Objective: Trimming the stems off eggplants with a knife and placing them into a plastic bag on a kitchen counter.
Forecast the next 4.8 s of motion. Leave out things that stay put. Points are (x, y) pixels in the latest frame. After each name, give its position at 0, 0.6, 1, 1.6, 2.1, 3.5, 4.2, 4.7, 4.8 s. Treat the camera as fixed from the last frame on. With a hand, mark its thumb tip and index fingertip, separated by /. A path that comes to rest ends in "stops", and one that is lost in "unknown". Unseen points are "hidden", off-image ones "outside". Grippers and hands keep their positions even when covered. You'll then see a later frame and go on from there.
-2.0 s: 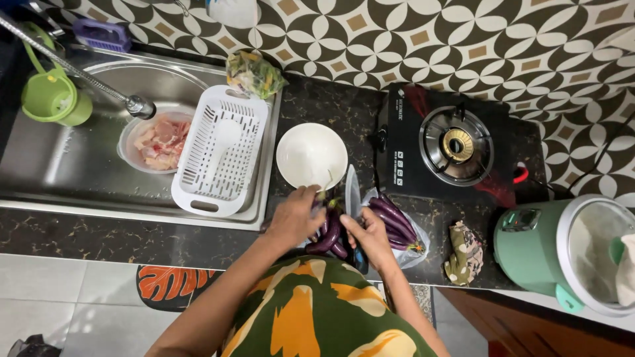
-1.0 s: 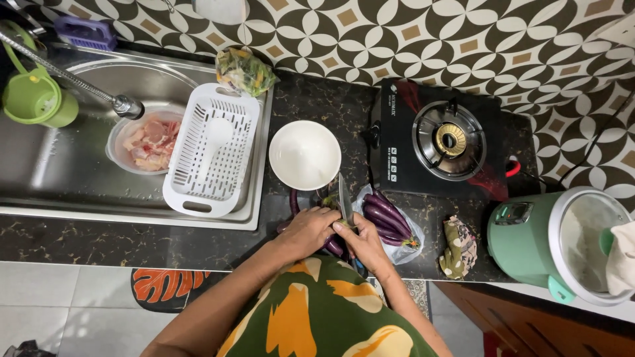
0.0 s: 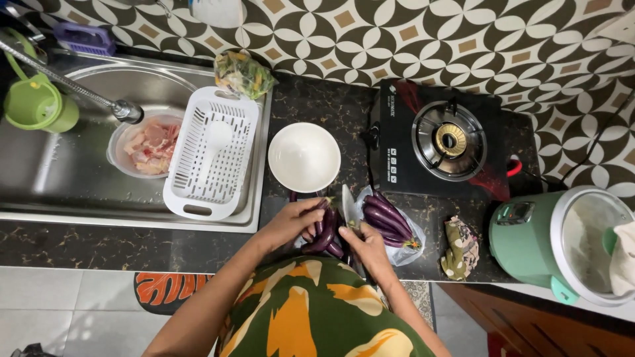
kitchen knife with blue-black handle: (350, 214) (365, 211) (361, 207) (384, 205) (372, 206) stops
slender dark purple eggplant: (304, 226) (306, 233) (314, 236) (321, 231) (314, 208) stops
left hand: (324, 212)/(326, 199) (324, 211)/(335, 195) (335, 224)/(342, 207) (326, 222)/(333, 217) (312, 204)/(321, 189) (315, 210)/(319, 193) (306, 196)/(316, 190) (314, 205)/(319, 191) (316, 209)/(319, 191)
right hand: (347, 230)/(352, 240) (345, 220)/(351, 222) (339, 223)/(345, 213) (358, 211)/(362, 214) stops

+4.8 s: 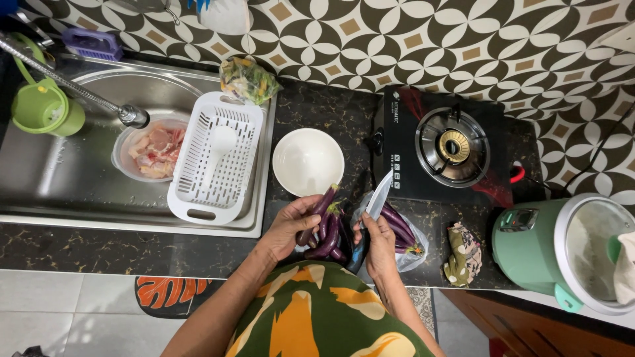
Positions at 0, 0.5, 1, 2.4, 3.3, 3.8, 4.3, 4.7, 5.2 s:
kitchen knife with blue-black handle: (372, 210) (372, 210) (372, 210) (373, 211) (373, 212) (372, 212) (369, 212) (367, 212) (363, 221)
slender dark purple eggplant: (317, 213) (316, 214) (313, 210) (309, 195) (317, 197) (315, 200) (314, 199) (313, 199) (300, 229)
left hand: (321, 216)/(323, 197) (318, 216)/(321, 198) (309, 206)/(318, 197) (311, 221)/(308, 180) (327, 226)/(318, 193) (325, 225)/(317, 195) (319, 219)/(321, 193) (321, 223)/(312, 197) (307, 259)/(296, 225)

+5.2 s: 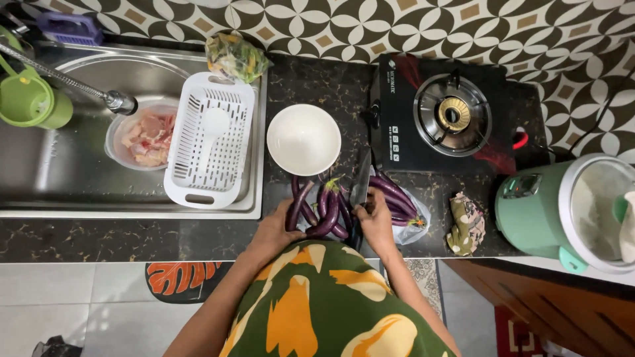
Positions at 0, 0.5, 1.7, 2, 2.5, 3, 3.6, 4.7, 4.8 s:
kitchen knife with blue-black handle: (360, 193) (352, 201) stops
slender dark purple eggplant: (297, 205) (295, 200) (283, 200) (282, 182) (281, 181) (274, 192) stops
thin curved purple eggplant: (308, 212) (308, 212) (308, 212) (308, 212) (302, 202) (309, 224) (315, 230) (308, 237) (308, 237)
left hand: (306, 235)/(293, 201) (306, 224)/(290, 198) (292, 226)/(275, 201) (299, 206)/(287, 193) (299, 210)/(292, 205) (304, 227)/(299, 222) (307, 234)/(303, 229) (312, 243)/(307, 233) (312, 243)/(307, 233)
right hand: (358, 207)/(364, 190) (353, 211)/(358, 192) (344, 226)/(346, 213) (343, 228)/(344, 216) (341, 232)/(341, 221) (335, 222)/(338, 210) (338, 224)/(340, 218) (335, 222)/(336, 217) (334, 221)/(335, 216)

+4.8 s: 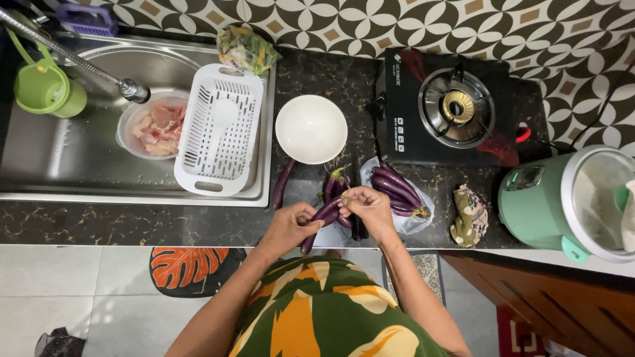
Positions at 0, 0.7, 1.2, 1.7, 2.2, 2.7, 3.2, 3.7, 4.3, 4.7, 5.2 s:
thin curved purple eggplant: (319, 216) (305, 201) (305, 186) (326, 192) (339, 199) (306, 190) (304, 186) (296, 194) stops
plump hooked purple eggplant: (332, 213) (332, 213) (332, 213) (332, 213) (332, 213) (332, 213) (340, 210) (345, 206) (341, 207) stops
left hand: (323, 225)/(317, 216) (309, 203)/(304, 198) (304, 198)/(297, 190) (318, 201)/(318, 191) (340, 210)/(338, 190) (311, 196)/(309, 186) (300, 204)/(303, 182) (351, 222)/(343, 198) (328, 218)/(341, 199) (324, 213)/(342, 199) (343, 226)/(342, 195)
right hand: (344, 203)/(345, 198) (357, 191)/(359, 184) (369, 203)/(368, 198) (386, 206)/(384, 197) (356, 189)/(355, 182) (350, 183)/(348, 181) (341, 204)/(353, 188) (346, 208)/(357, 198) (354, 204)/(348, 205) (354, 208)/(355, 214) (358, 199)/(349, 200)

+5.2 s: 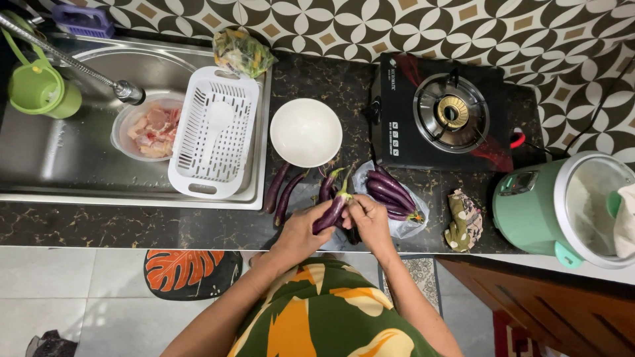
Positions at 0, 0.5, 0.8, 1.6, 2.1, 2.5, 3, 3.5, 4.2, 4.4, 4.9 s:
plump hooked purple eggplant: (331, 213) (324, 211) (327, 215) (328, 220) (326, 224) (326, 231) (320, 232) (305, 227) (287, 203) stops
long glossy purple eggplant: (325, 190) (325, 190) (325, 190) (325, 190) (325, 190) (325, 190) (325, 190) (325, 190) (326, 198) (335, 198) (339, 205)
left hand: (335, 230)/(334, 198) (327, 212)/(330, 196) (325, 215)/(329, 195) (331, 214)/(333, 197) (324, 210)/(327, 191) (322, 211)/(326, 193) (322, 209)/(332, 201) (311, 202)/(315, 202) (326, 213)/(313, 187) (338, 212)/(334, 185) (330, 209)/(348, 201)
right hand: (350, 202)/(341, 203) (349, 200)/(342, 204) (347, 201)/(341, 199) (343, 208)/(337, 202) (337, 205)/(334, 197) (338, 206)/(333, 202) (338, 209)/(333, 204) (346, 202)/(348, 196) (336, 183)/(336, 185) (345, 192)/(340, 185) (354, 205)/(346, 202)

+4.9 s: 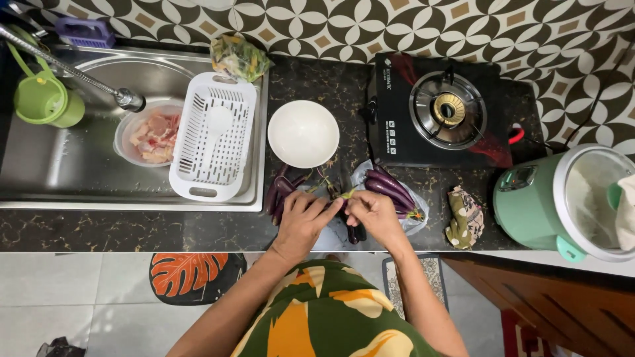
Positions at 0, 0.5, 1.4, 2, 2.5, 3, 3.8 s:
kitchen knife with blue-black handle: (354, 214) (354, 214) (354, 214) (354, 214) (354, 214) (346, 207) (335, 197)
long glossy purple eggplant: (335, 204) (332, 202) (330, 202) (328, 205) (328, 214) (324, 225) (292, 220)
left hand: (326, 207)/(343, 199) (323, 205)/(340, 197) (339, 208)/(335, 187) (338, 205)/(332, 184) (337, 204)/(334, 188) (328, 201)/(331, 192) (286, 191)/(288, 179)
right hand: (350, 203)/(343, 201) (346, 200)/(340, 193) (344, 192)/(340, 185) (344, 192)/(341, 186) (343, 194)/(337, 191) (336, 191)/(330, 190) (338, 201)/(336, 194)

